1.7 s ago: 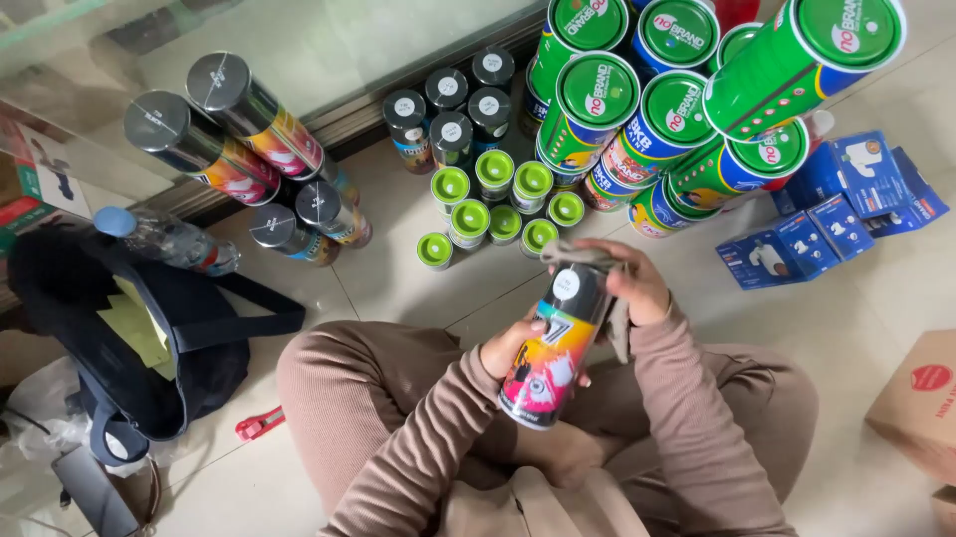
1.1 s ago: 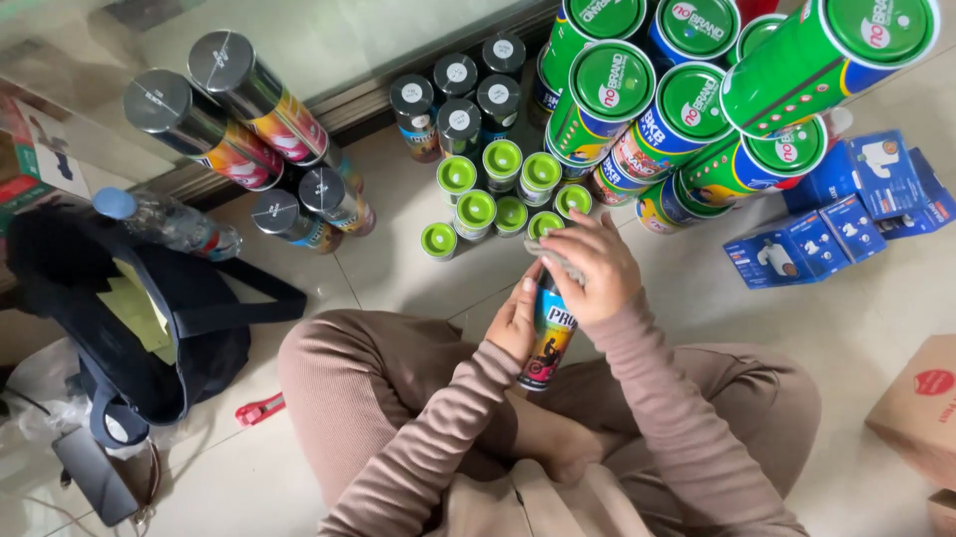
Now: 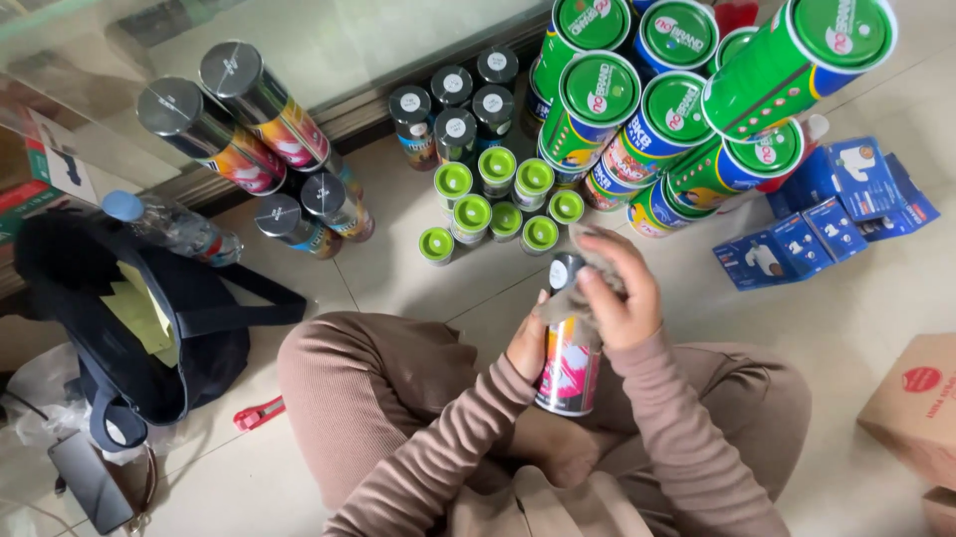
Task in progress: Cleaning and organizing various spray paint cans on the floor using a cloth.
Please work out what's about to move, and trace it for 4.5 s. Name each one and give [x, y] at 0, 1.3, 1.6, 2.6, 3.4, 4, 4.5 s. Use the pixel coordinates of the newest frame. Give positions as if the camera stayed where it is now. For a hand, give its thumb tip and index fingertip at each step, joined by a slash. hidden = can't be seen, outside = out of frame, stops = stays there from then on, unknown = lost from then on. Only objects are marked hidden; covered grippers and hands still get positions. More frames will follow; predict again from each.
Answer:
grey-beige cleaning cloth: [580, 295] [597, 273] [533, 339] [587, 372] [547, 268] [542, 315] [493, 251]
colorful Pro7 spray can with dark cap: [569, 337] [563, 320] [538, 287] [532, 286] [555, 328] [507, 281] [430, 213]
left hand: [549, 290]/[588, 301] [550, 272]/[580, 308] [517, 255]/[562, 275] [556, 303]/[498, 252] [545, 295]/[552, 277] [523, 250]/[497, 238] [481, 254]/[431, 182]
right hand: [584, 268]/[582, 239] [580, 271]/[577, 251] [538, 373]/[518, 353] [599, 327]/[580, 340] [531, 277]/[537, 257] [539, 300]/[544, 256] [443, 252]/[452, 153]

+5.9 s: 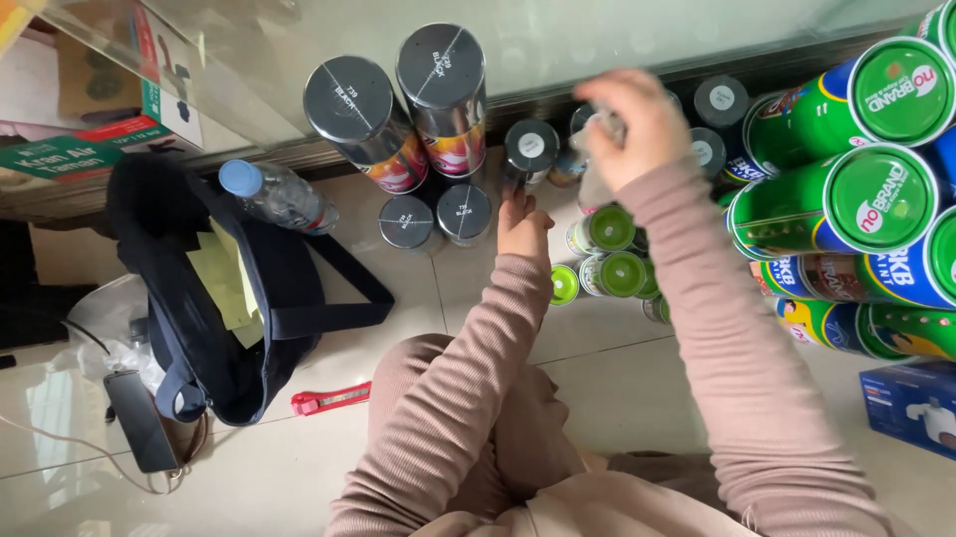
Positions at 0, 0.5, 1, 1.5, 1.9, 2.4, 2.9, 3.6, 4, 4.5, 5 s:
grey-beige cleaning cloth: [599, 157] [597, 138] [822, 179] [600, 313] [673, 235] [838, 319] [624, 328] [729, 345] [722, 433] [689, 451] [669, 446]
colorful Pro7 spray can with dark cap: [572, 149] [580, 143] [704, 170] [633, 254] [641, 297] [691, 343] [630, 298] [643, 310] [609, 298] [604, 282] [622, 262]
left hand: [546, 223]/[511, 188] [549, 220]/[533, 198] [556, 200]/[547, 178] [643, 283]/[665, 268] [652, 299]/[648, 257] [672, 321]/[741, 366] [669, 302]/[668, 268] [640, 278]/[682, 286] [598, 276]/[639, 281] [594, 286]/[619, 269] [613, 283]/[603, 251]
right hand: [591, 130]/[577, 98] [571, 158]/[595, 99] [735, 205]/[778, 90] [592, 330]/[599, 281] [657, 277]/[657, 238] [828, 331]/[736, 258] [613, 355]/[603, 320] [743, 343]/[719, 306] [700, 397]/[703, 409] [684, 396]/[740, 406] [688, 393]/[738, 365]

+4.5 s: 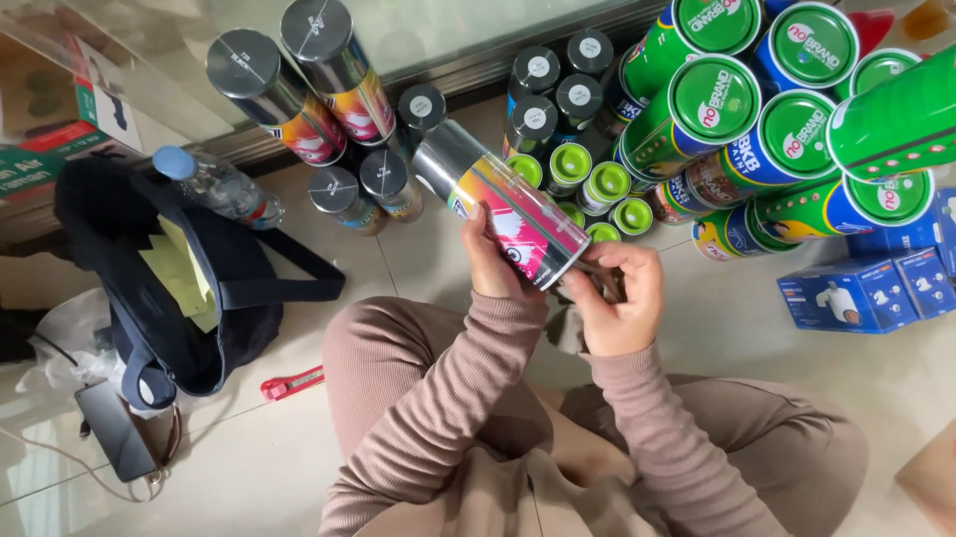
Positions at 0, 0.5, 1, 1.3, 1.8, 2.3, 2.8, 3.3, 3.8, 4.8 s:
grey-beige cleaning cloth: [574, 316] [574, 333] [581, 335] [578, 333] [585, 332] [590, 326] [628, 274] [569, 236] [621, 236] [627, 210]
colorful Pro7 spray can with dark cap: [500, 206] [527, 197] [524, 210] [525, 214] [541, 209] [544, 217] [550, 227] [551, 252] [575, 263] [582, 267]
left hand: [476, 195]/[506, 189] [510, 206]/[505, 188] [521, 204]/[504, 192] [522, 205]/[507, 195] [532, 208]/[531, 199] [529, 206]/[550, 204] [531, 207]/[564, 209] [534, 226]/[550, 212] [571, 242]/[584, 213] [575, 251]/[581, 214]
right hand: [563, 272]/[605, 268] [582, 284]/[616, 252] [589, 289]/[642, 269] [586, 292]/[639, 279] [601, 290]/[651, 276] [603, 286]/[652, 273] [635, 270]/[654, 228] [554, 253]/[548, 211] [619, 193]/[603, 157] [611, 194]/[606, 160]

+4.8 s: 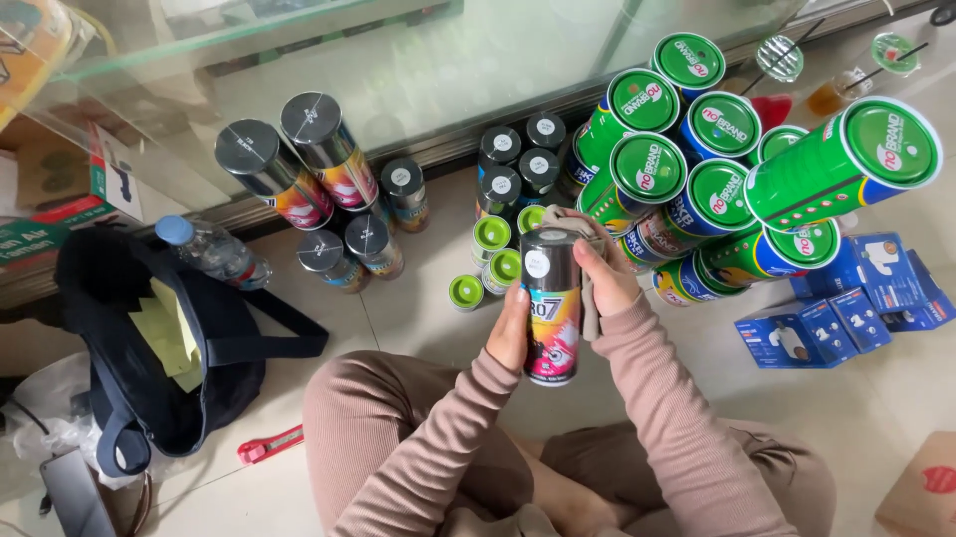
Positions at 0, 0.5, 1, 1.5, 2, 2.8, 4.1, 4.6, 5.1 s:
grey-beige cleaning cloth: [586, 254] [580, 284] [562, 339] [577, 350] [568, 290] [502, 370] [541, 282] [522, 360] [619, 323]
colorful Pro7 spray can with dark cap: [551, 306] [551, 321] [521, 306] [515, 292] [542, 312] [504, 281] [523, 301] [511, 293] [506, 288]
left hand: [543, 291]/[548, 260] [586, 342]/[554, 285] [538, 315]/[499, 259] [508, 287]/[486, 263] [511, 281]/[531, 274] [471, 254]/[529, 263] [490, 264]/[541, 280] [477, 265]/[537, 285] [475, 260]/[526, 273]
right hand: [570, 240]/[565, 212] [545, 273]/[534, 262] [554, 321]/[550, 287] [562, 349]/[568, 315] [554, 277]/[541, 256] [508, 395]/[496, 372] [553, 308]/[542, 269] [526, 377]/[514, 363] [634, 319]/[644, 298]

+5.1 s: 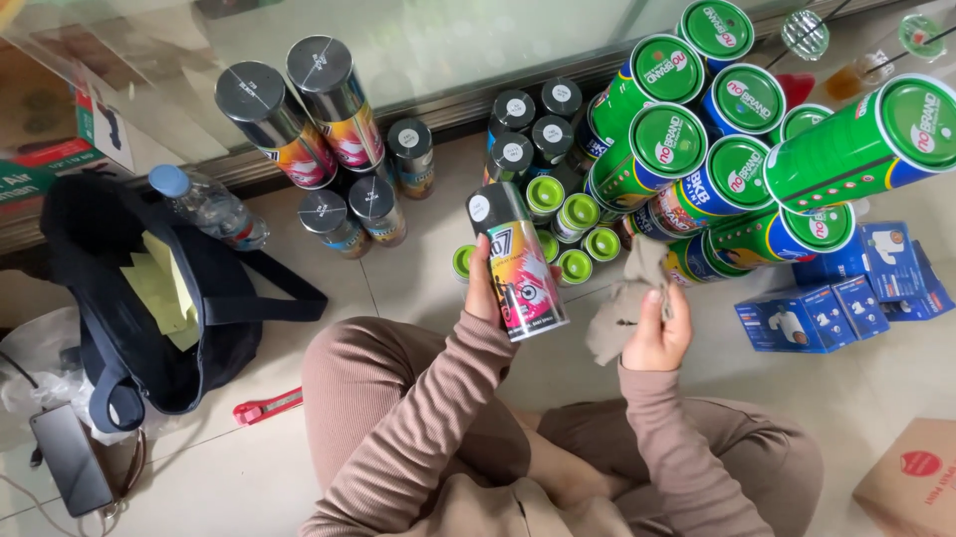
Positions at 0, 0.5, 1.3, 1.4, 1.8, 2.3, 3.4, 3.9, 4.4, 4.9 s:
grey-beige cleaning cloth: [627, 303] [581, 221] hidden hidden hidden [543, 226] [430, 99] [497, 80] [504, 147] [506, 131]
colorful Pro7 spray can with dark cap: [517, 261] [561, 301] [547, 290] [547, 292] [545, 278] [506, 238] [402, 89] stops
colorful Pro7 spray can with dark cap: [508, 160] [508, 160] [508, 160] [508, 160] [508, 160] [508, 160] [508, 160] [508, 160] [497, 153] [490, 149]
left hand: [484, 232]/[535, 248] [536, 257]/[580, 277] [577, 321]/[551, 249] [576, 317]/[544, 251] [573, 304]/[531, 245] [522, 246]/[495, 210] [454, 193]/[452, 185] [442, 189]/[415, 168] [495, 206]/[485, 173] [495, 207]/[474, 162]
right hand: [643, 299]/[655, 278] [592, 245]/[583, 205] [553, 265]/[543, 251] [546, 262]/[542, 247] [535, 238]/[522, 242] [550, 192]/[535, 162] [395, 95]/[425, 31] [483, 63]/[491, 11] [498, 173]/[512, 135] [498, 155]/[515, 116]

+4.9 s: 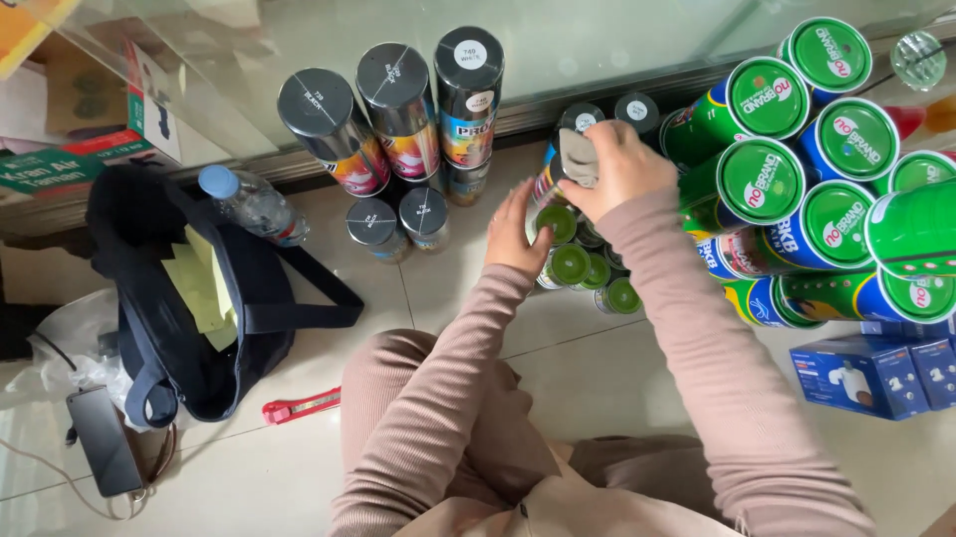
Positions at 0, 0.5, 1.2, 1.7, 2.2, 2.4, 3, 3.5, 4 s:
grey-beige cleaning cloth: [578, 157] [621, 245] [640, 269] [625, 280] [641, 268] [631, 295] [605, 413] [578, 350] [618, 411]
colorful Pro7 spray can with dark cap: [559, 176] [583, 270] [609, 325] [581, 307] [591, 312] [587, 325] [554, 301] [574, 310] [589, 330]
left hand: [550, 231]/[533, 181] [591, 292]/[554, 229] [627, 364]/[591, 285] [560, 302]/[561, 273] [573, 294]/[566, 272] [576, 296]/[575, 266] [510, 264]/[563, 268] [545, 287]/[562, 276] [540, 290]/[590, 298]
right hand: [565, 181]/[590, 141] [598, 280]/[610, 239] [625, 307]/[613, 273] [597, 300]/[639, 249] [626, 287]/[649, 254] [616, 307]/[631, 260] [608, 434]/[597, 401] [581, 383]/[569, 344] [635, 334]/[613, 315]

